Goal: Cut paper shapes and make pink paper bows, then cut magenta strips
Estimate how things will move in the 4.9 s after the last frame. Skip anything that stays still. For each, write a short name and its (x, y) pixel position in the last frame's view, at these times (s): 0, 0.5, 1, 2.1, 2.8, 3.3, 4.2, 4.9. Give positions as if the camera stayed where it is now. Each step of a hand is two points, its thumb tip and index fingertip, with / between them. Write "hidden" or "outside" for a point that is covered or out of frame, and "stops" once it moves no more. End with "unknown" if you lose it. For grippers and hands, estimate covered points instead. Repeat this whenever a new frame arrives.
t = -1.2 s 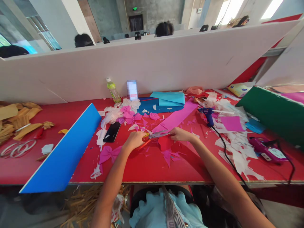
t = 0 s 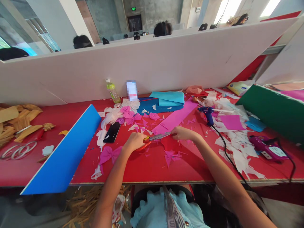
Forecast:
scissors with yellow and orange handles: (152, 139) (147, 134) (144, 133) (144, 133) (147, 135) (146, 127) (151, 132) (151, 132)
red paper template: (168, 142) (168, 142) (163, 147) (157, 138) (164, 133) (165, 132) (166, 135) (166, 135)
left hand: (149, 141)/(145, 143) (146, 137)/(142, 135) (160, 140)/(162, 139) (152, 131)/(153, 134) (143, 143)/(141, 138) (145, 134)/(146, 129) (149, 138)/(149, 130) (148, 140)/(149, 133)
right hand: (176, 138)/(177, 140) (175, 138)/(178, 138) (169, 142)/(171, 143) (162, 134)/(163, 138) (168, 130)/(169, 134) (169, 130)/(172, 133) stops

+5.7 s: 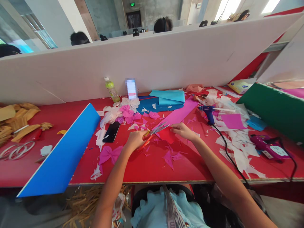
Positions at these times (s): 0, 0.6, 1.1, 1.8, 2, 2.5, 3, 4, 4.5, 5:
scissors with yellow and orange handles: (151, 133) (151, 134) (151, 134) (152, 137) (152, 137) (153, 138) (153, 139) (145, 131) stops
red paper template: (166, 135) (166, 135) (166, 135) (169, 137) (169, 138) (170, 139) (171, 139) (159, 137) (158, 138) (157, 139)
left hand: (149, 140)/(148, 136) (148, 140)/(147, 138) (147, 140)/(147, 137) (150, 140)/(147, 142) (150, 140)/(147, 142) (150, 142)/(147, 143) (150, 142)/(147, 143) (149, 130)/(153, 130) (151, 133)/(153, 135) (151, 134)/(153, 136)
right hand: (171, 130)/(174, 134) (171, 130)/(174, 133) (170, 130)/(174, 134) (174, 133)/(173, 136) (176, 133)/(178, 136) (176, 134)/(179, 136) (177, 134)/(180, 136) (163, 133)/(163, 136) (164, 133)/(161, 131) (163, 134)/(161, 134)

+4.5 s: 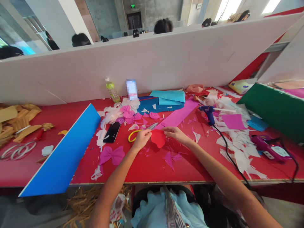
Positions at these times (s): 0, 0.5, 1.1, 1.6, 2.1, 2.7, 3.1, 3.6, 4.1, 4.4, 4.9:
scissors with yellow and orange handles: (145, 131) (145, 131) (145, 131) (147, 133) (148, 131) (150, 129) (151, 129) (150, 131) (149, 130) (148, 132) (148, 133)
red paper template: (158, 138) (158, 139) (160, 138) (163, 129) (165, 125) (165, 128) (165, 129) (165, 129) (165, 131) (164, 133) (165, 134)
left hand: (152, 133)/(154, 135) (152, 134)/(154, 136) (143, 130)/(146, 130) (144, 139)/(141, 134) unknown
right hand: (164, 133)/(161, 131) (163, 135)/(161, 134) (165, 134)/(166, 137) (168, 128)/(169, 131) (170, 125)/(170, 128) (171, 126)/(170, 130) (170, 127)/(171, 130) (171, 126)/(171, 131) (170, 128)/(172, 132) (170, 128)/(171, 133) (170, 129)/(169, 133)

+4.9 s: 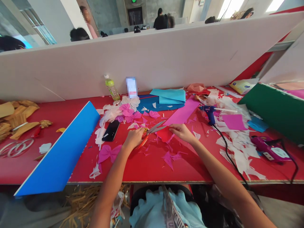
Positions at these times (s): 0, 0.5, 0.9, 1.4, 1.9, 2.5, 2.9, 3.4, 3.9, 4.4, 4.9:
left hand: (146, 136)/(146, 131) (145, 137)/(146, 133) (145, 137)/(145, 134) (145, 137)/(145, 134) (145, 136)/(143, 137) (145, 136)/(143, 137) (145, 136)/(142, 138) (142, 134)/(141, 133) (144, 136)/(145, 132) (146, 136)/(145, 135) (146, 137)/(144, 137)

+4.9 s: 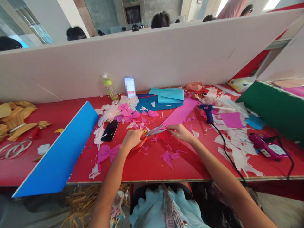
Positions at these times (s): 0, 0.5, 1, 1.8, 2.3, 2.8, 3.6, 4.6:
scissors with yellow and orange handles: (147, 134) (147, 134) (147, 134) (146, 128) (144, 128) (146, 131) (143, 137) (143, 139)
red paper template: (164, 136) (164, 135) (164, 135) (163, 126) (165, 136) (166, 138) (164, 146) (165, 148)
left hand: (145, 136)/(143, 136) (145, 137)/(143, 137) (145, 136)/(142, 138) (144, 133)/(145, 126) (140, 128)/(141, 124) (140, 130)/(144, 125) (138, 133)/(140, 130) (139, 134)/(140, 132)
right hand: (170, 131)/(165, 132) (170, 130)/(166, 133) (170, 130)/(166, 133) (169, 124)/(169, 128) (166, 134)/(167, 135) (167, 137)/(166, 137) (164, 143)/(162, 144) (165, 144)/(163, 146)

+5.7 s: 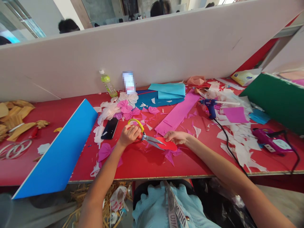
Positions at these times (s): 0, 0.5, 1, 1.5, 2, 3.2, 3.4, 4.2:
scissors with yellow and orange handles: (144, 137) (144, 137) (142, 133) (135, 126) (130, 122) (128, 124) stops
red paper template: (167, 144) (166, 141) (165, 138) (163, 124) (161, 125) (139, 125) stops
long magenta paper strip: (178, 115) (178, 114) (178, 113) (182, 109) (181, 110) (177, 112) stops
left hand: (140, 132)/(140, 130) (140, 132)/(140, 131) (138, 130)/(138, 128) (132, 126)/(131, 124) (131, 126)/(129, 122) (150, 130)/(150, 131) (149, 130)/(148, 132) (154, 135)/(154, 137)

